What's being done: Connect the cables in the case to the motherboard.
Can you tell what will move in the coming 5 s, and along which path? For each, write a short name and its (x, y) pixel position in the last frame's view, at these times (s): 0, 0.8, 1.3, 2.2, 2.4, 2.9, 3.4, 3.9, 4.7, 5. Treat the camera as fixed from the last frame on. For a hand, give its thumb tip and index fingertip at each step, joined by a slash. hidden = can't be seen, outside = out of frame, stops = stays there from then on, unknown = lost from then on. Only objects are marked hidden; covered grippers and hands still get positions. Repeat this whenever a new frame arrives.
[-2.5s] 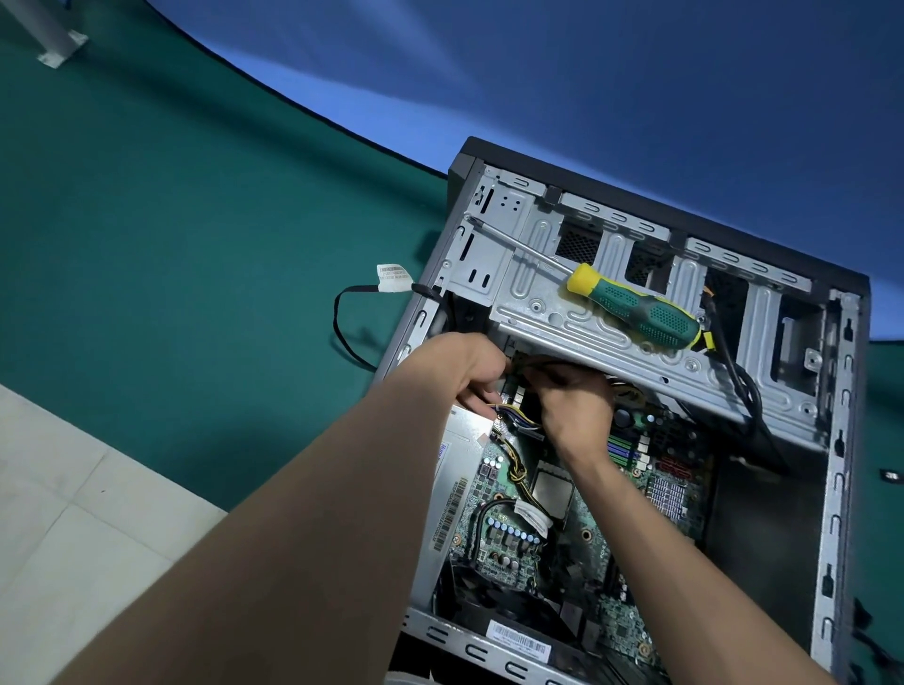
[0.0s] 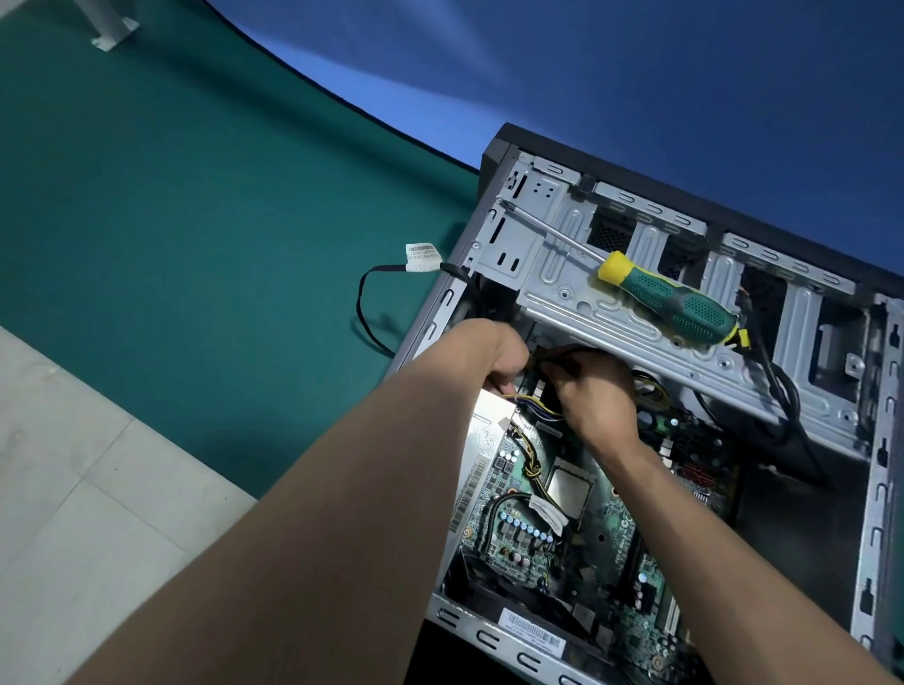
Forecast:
thin cable with green connector: (552, 356) (553, 358) (556, 359) (552, 358) (553, 356) (549, 356) (550, 362) (592, 393) (573, 372) (566, 352)
left hand: (504, 374)/(503, 378) (506, 375)/(505, 385) (505, 373)/(509, 379) (502, 364)/(513, 363) (502, 366)/(511, 363) (502, 365)/(515, 365) (506, 365)/(510, 366) (503, 358)/(515, 360) (504, 364)/(518, 370) (504, 363)/(521, 371)
right hand: (548, 360)/(546, 361) (552, 364)/(546, 359) (554, 363)/(546, 368) (547, 358)/(540, 353) (548, 359)/(541, 353) (545, 359)/(538, 358) (542, 366)/(546, 382) (591, 402)/(569, 396) (567, 374)/(561, 375) (565, 358)/(573, 396)

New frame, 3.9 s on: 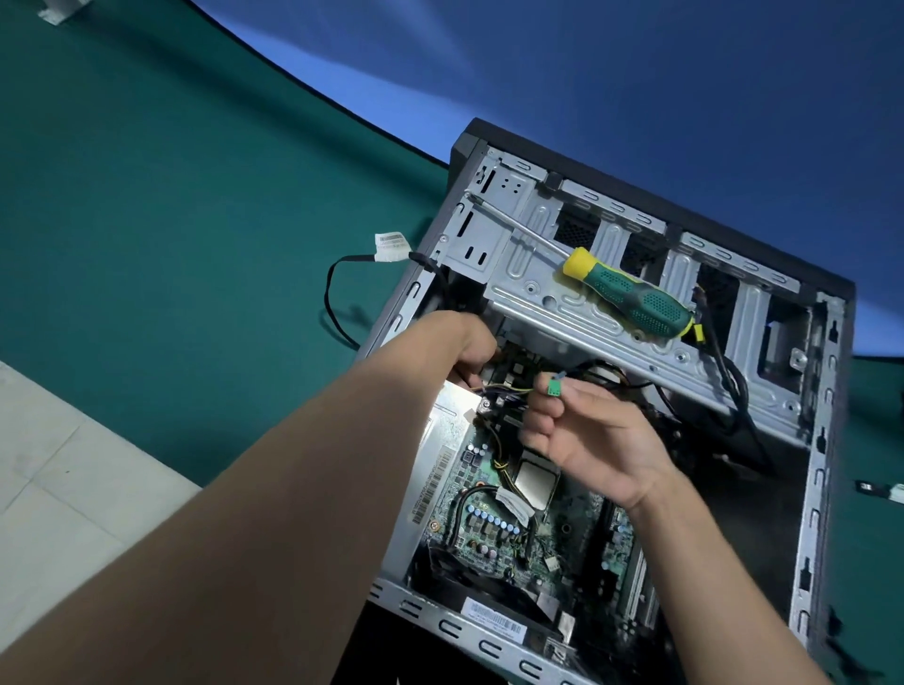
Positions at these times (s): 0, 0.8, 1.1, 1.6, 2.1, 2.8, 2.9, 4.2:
thin cable with green connector: (555, 386) (537, 365) (533, 346) (522, 359) stops
right hand: (554, 393)/(533, 388) (532, 367)/(527, 369) (532, 353)/(540, 390) (518, 364)/(514, 370) (519, 358)/(518, 368) (514, 354)/(509, 353) (516, 352)/(510, 350) (515, 364)/(512, 369)

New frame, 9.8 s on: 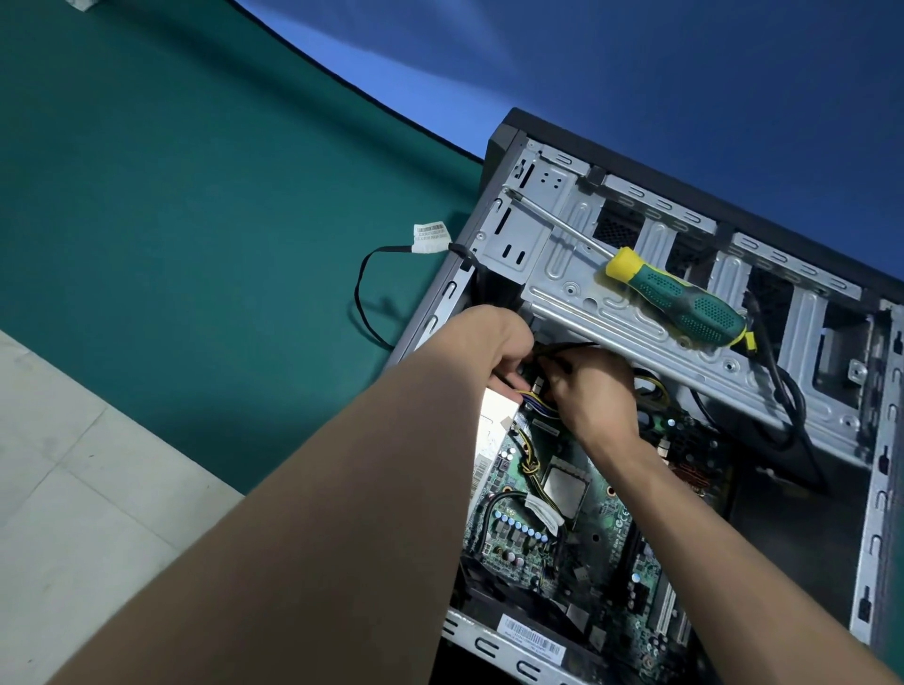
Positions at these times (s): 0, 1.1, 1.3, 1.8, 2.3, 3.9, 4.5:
left hand: (498, 355)/(513, 347) (499, 360)/(515, 353) (497, 361)/(518, 354) (486, 357)/(517, 357) (491, 357)/(523, 358) (506, 360)/(527, 368) (521, 356)/(525, 372)
right hand: (547, 353)/(538, 355) (545, 361)/(545, 365) (548, 360)/(546, 370) (555, 370)/(555, 371) (550, 362)/(551, 368) (550, 374)/(547, 383) (550, 371)/(544, 377)

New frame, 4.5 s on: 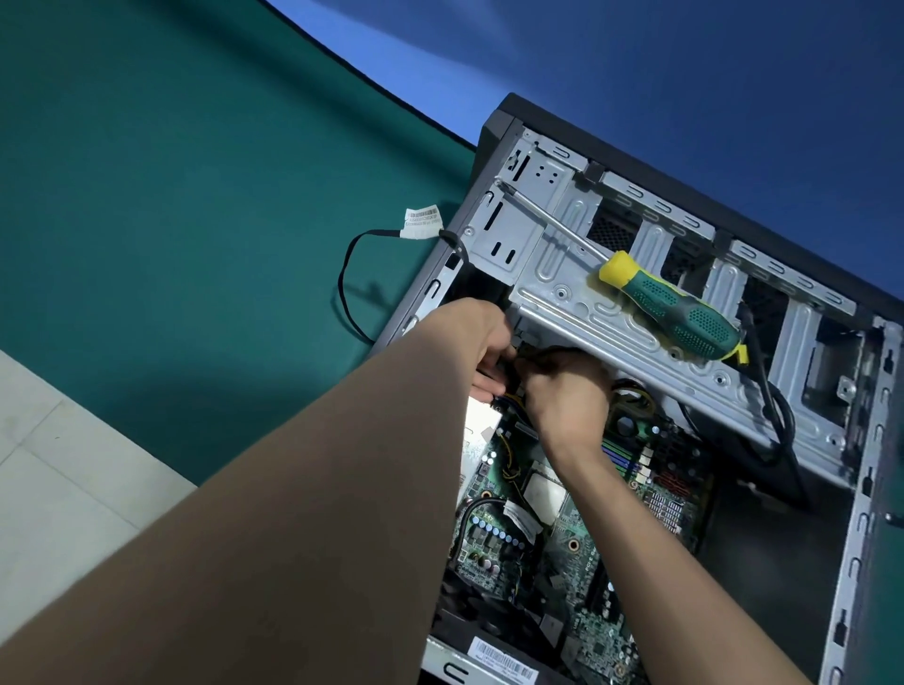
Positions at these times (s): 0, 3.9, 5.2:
right hand: (536, 373)/(529, 379) (559, 403)/(549, 408) (557, 404)/(551, 407)

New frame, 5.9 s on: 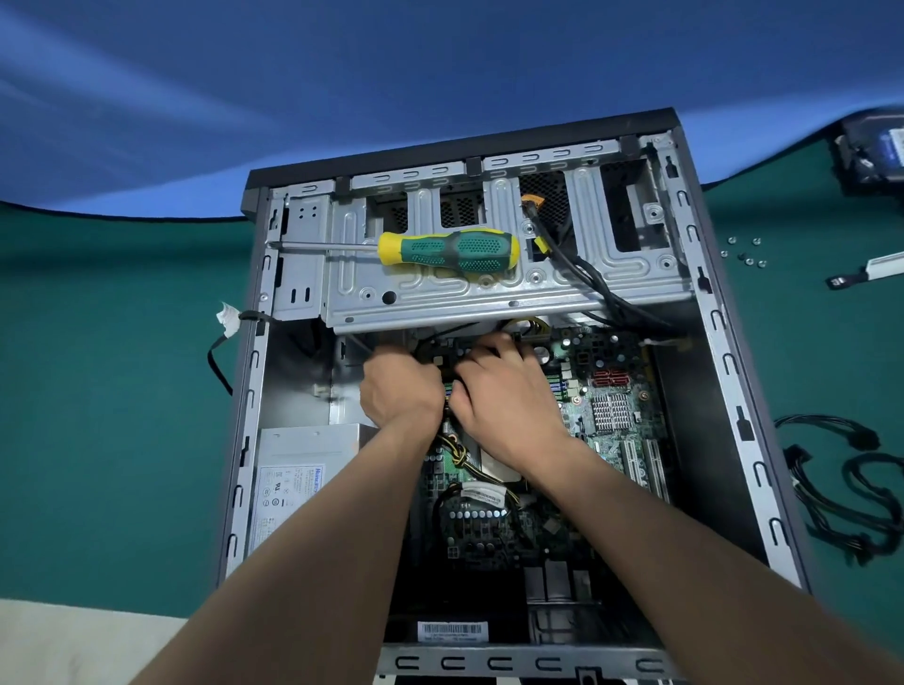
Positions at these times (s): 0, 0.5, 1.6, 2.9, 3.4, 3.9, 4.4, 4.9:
black cable with white label: (219, 342) (219, 342) (219, 342) (228, 334) (219, 359) (245, 383) (232, 317) (249, 347)
left hand: (416, 369)/(423, 372) (412, 370)/(417, 371) (417, 369)/(409, 372) (201, 328)/(189, 354) (184, 322)/(194, 388) (238, 397)/(251, 402) (176, 325)/(180, 337) (242, 373)/(209, 329)
right hand: (453, 377)/(461, 381) (453, 376)/(462, 380) (456, 374)/(457, 371) (379, 369)/(354, 374) (312, 399)/(297, 409) (228, 395)/(269, 427) (241, 385)/(270, 411) (243, 376)/(273, 403)

